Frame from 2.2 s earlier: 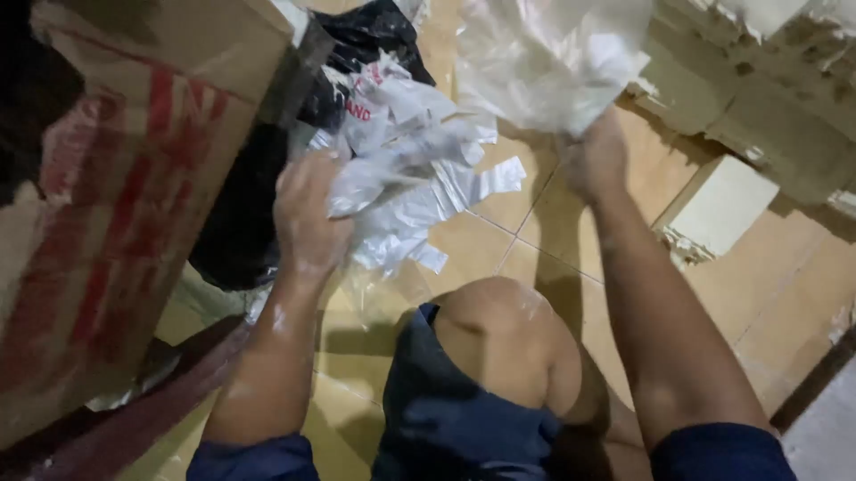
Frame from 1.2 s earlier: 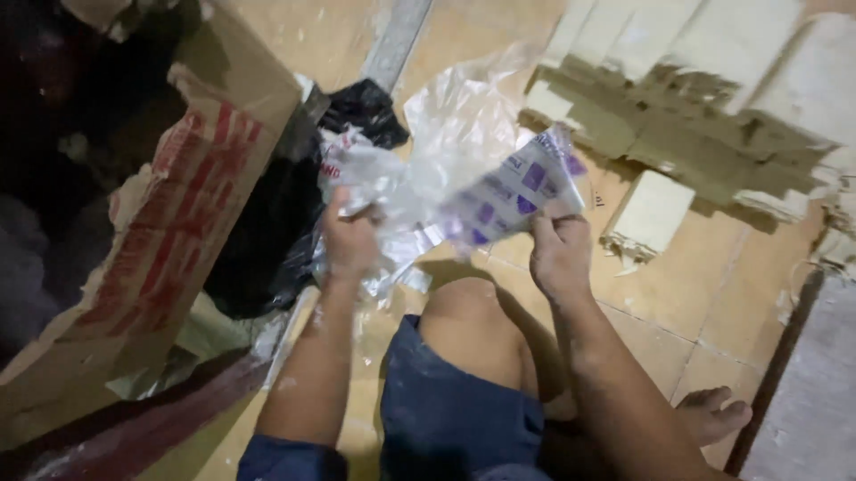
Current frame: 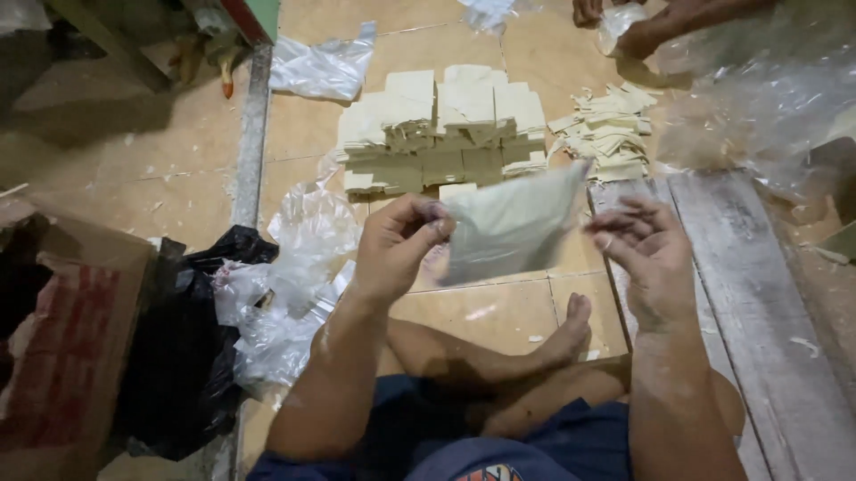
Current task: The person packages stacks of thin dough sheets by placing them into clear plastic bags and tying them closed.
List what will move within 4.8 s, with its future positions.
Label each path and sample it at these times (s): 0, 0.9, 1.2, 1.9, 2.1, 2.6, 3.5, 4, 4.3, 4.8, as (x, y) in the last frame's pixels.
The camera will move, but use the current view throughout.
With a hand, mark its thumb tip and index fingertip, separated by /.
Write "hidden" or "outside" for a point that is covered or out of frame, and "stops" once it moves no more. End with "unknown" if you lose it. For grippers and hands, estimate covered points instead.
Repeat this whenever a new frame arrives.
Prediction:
purple-printed plastic wrapper: (508, 227) (461, 291) (454, 310) (456, 296) (466, 306) (462, 306) (445, 291) (420, 265) (444, 240) (469, 213)
bundle of white handled plastic bags: (508, 227) (467, 282) (462, 299) (468, 275) (479, 284) (477, 284) (457, 283) (436, 262) (470, 224) (499, 248)
left hand: (451, 228)/(444, 218) (462, 242)/(459, 244) (455, 244)/(449, 243) (419, 222)/(426, 236) (464, 253)/(467, 246) (477, 245)/(471, 246) (430, 206)/(436, 222) (367, 178)/(373, 182) (415, 194)/(427, 214) (486, 262)/(475, 259)
right hand: (595, 240)/(626, 200) (467, 239)/(470, 250) (464, 244)/(460, 252) (479, 256)/(477, 249) (490, 246)/(481, 252) (502, 249)/(495, 243) (458, 249)/(459, 272) (468, 234)/(463, 260) (537, 170)/(532, 186) (510, 226)/(490, 242)

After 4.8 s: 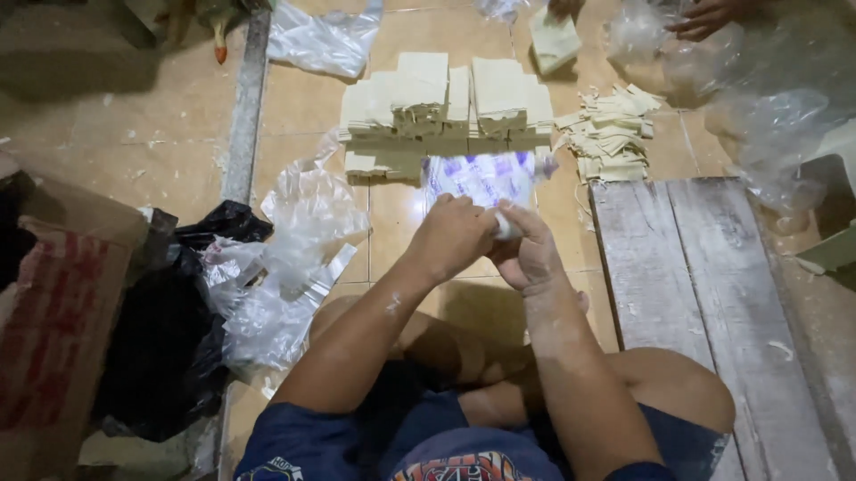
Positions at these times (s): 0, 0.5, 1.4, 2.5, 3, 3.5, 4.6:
purple-printed plastic wrapper: (484, 176) (432, 213) (241, 208) stops
bundle of white handled plastic bags: (504, 222) (476, 223) (478, 251) (506, 264) (501, 245) (508, 266) (317, 267)
left hand: (491, 234)/(480, 231) (400, 205)/(395, 205) (478, 285)/(454, 218) (496, 256)/(499, 251) (468, 239)/(474, 227) (513, 266)/(513, 258) (509, 238)/(512, 228)
right hand: (517, 202)/(496, 217) (511, 222)/(505, 223) (504, 217)/(492, 250) (523, 237)/(511, 243) (515, 248)/(526, 241) (526, 225)/(518, 254) (534, 231)/(528, 223)

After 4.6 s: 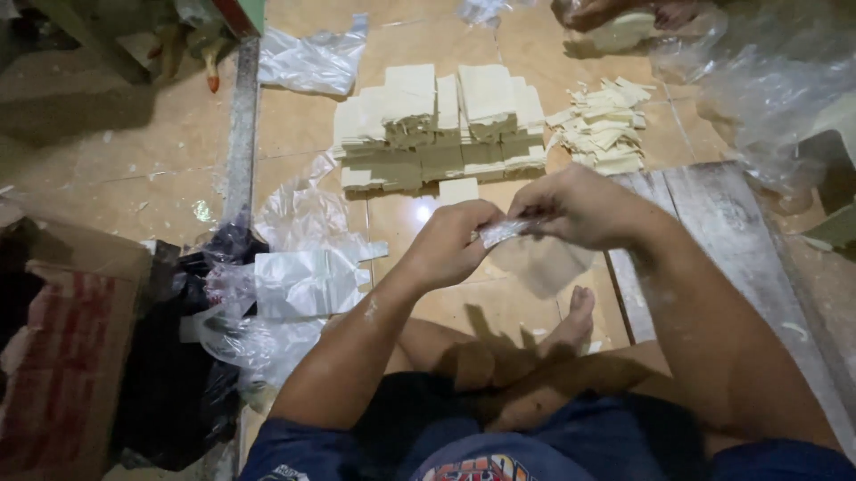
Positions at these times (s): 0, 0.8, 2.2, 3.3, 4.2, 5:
small clear plastic bag: (535, 254) (440, 182) (500, 225) (564, 249) (533, 239) (542, 299)
stack of thin dough sheets: (459, 192) (459, 192) (459, 192) (459, 192) (487, 171) (556, 231)
left hand: (498, 239)/(501, 228) (383, 141)/(386, 145) (448, 184)/(464, 193) (272, 227)/(265, 247) (487, 208)/(461, 198) (525, 287)/(545, 253)
right hand: (523, 231)/(516, 223) (496, 215)/(493, 213) (555, 229)/(571, 247) (621, 240)/(626, 224) (567, 220)/(566, 225) (562, 233)/(560, 249)

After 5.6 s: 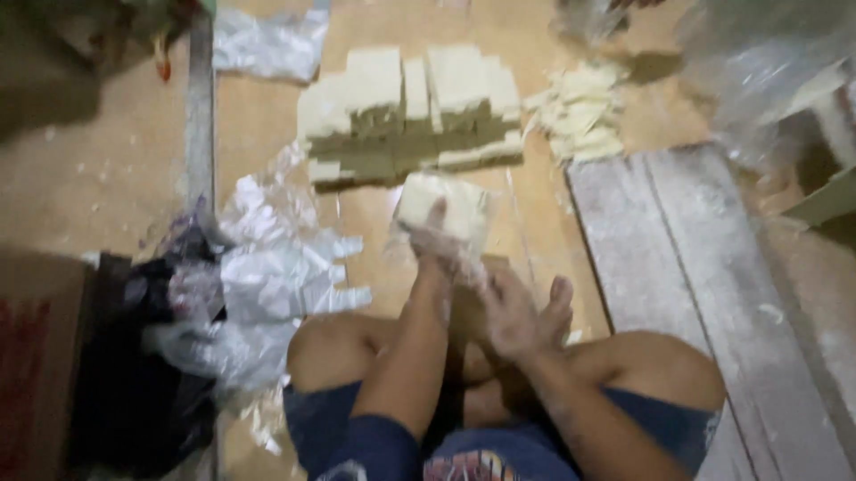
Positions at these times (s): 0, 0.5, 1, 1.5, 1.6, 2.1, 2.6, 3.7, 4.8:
small clear plastic bag: (441, 227) (452, 218) (441, 213) (445, 260) (439, 252) (457, 226) (451, 230) (450, 223) (462, 233)
stack of thin dough sheets: (441, 210) (457, 204) (445, 211) (442, 266) (436, 259) (455, 233) (449, 233) (449, 220) (462, 238)
left hand: (464, 189)/(416, 205) (468, 196)/(421, 175) (393, 196)/(397, 190) (411, 226)/(417, 223) (420, 202)/(435, 191) (454, 213)/(455, 202) (458, 203)/(466, 211) (470, 234)/(454, 204) (461, 212)/(458, 203)
right hand: (483, 284)/(490, 280) (466, 289)/(466, 308) (470, 232)/(466, 239) (463, 239)/(474, 255) (456, 235)/(468, 250) (457, 210)/(456, 183) (466, 212)/(465, 194) (465, 209)/(465, 206) (467, 217)/(459, 192)

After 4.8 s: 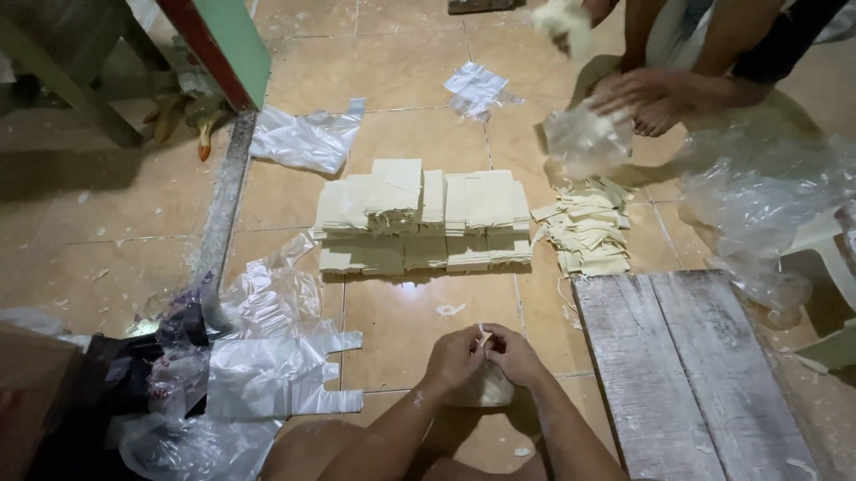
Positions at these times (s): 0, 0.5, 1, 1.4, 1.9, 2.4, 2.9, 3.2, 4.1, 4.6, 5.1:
small clear plastic bag: (481, 378) (473, 374) (494, 372) (489, 368) (468, 351) (389, 329) stops
stack of thin dough sheets: (481, 385) (473, 379) (494, 372) (489, 368) (468, 351) (389, 329) stops
small clear plastic bag: hidden hidden hidden hidden hidden hidden (252, 325) (330, 308) (528, 355) (499, 285) (457, 306)
left hand: (481, 354)/(479, 343) (475, 337)/(473, 343) (481, 391)/(485, 350) (487, 384)/(480, 356) (458, 359)/(456, 327) (343, 353)/(334, 322) (267, 343)/(269, 336) (321, 304)/(319, 300) (478, 347)/(477, 352) (405, 270)/(440, 271) (358, 248)/(380, 265)
right hand: (485, 357)/(479, 329) (483, 347)/(481, 340) (497, 369)/(508, 352) (487, 378)/(496, 363) (462, 349)/(483, 309) (420, 376)/(448, 349) (435, 394)/(449, 373) (399, 374)/(409, 345) (546, 314)/(548, 342) (564, 332)/(555, 342) (490, 334)/(492, 340)

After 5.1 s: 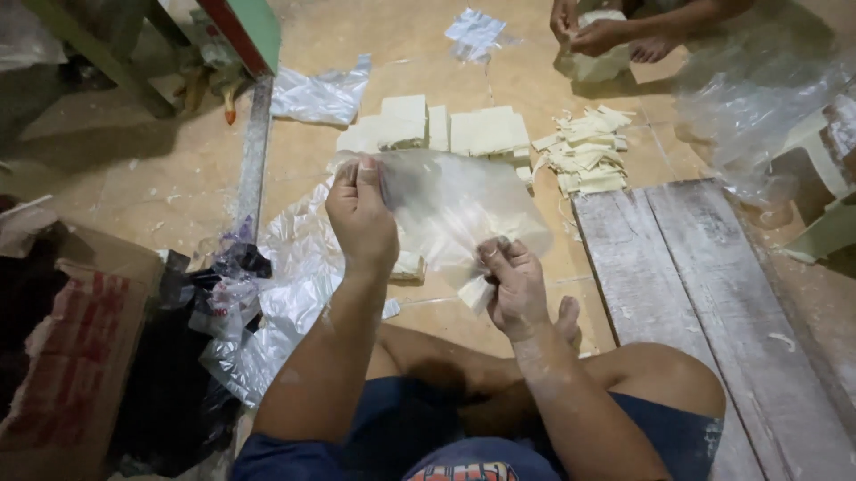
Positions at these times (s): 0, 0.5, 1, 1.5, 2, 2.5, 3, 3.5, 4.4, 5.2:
small clear plastic bag: (455, 214) (524, 263) (489, 287) (503, 296) (495, 286) (505, 292) (542, 343) (493, 281) (484, 278) (458, 292)
stack of thin dough sheets: (404, 122) (404, 122) (404, 122) (404, 122) (416, 106) (386, 137) (500, 287) (486, 283) (484, 267) (450, 284)
left hand: (363, 161)/(383, 175) (505, 282)/(496, 243) (448, 255)/(453, 246) (401, 139)/(379, 140) (423, 129)/(411, 134) (376, 188)/(366, 163) (508, 337)/(487, 287) (488, 288)/(482, 269) (460, 284)/(445, 257) (453, 251)/(465, 241)
right hand: (487, 243)/(489, 248) (510, 248)/(512, 271) (543, 311)/(547, 292) (539, 313)/(535, 301) (534, 303)/(518, 289) (535, 295)/(535, 293) (546, 278)/(532, 280) (516, 300)/(530, 313) (498, 298)/(495, 308) (466, 273)/(482, 294)

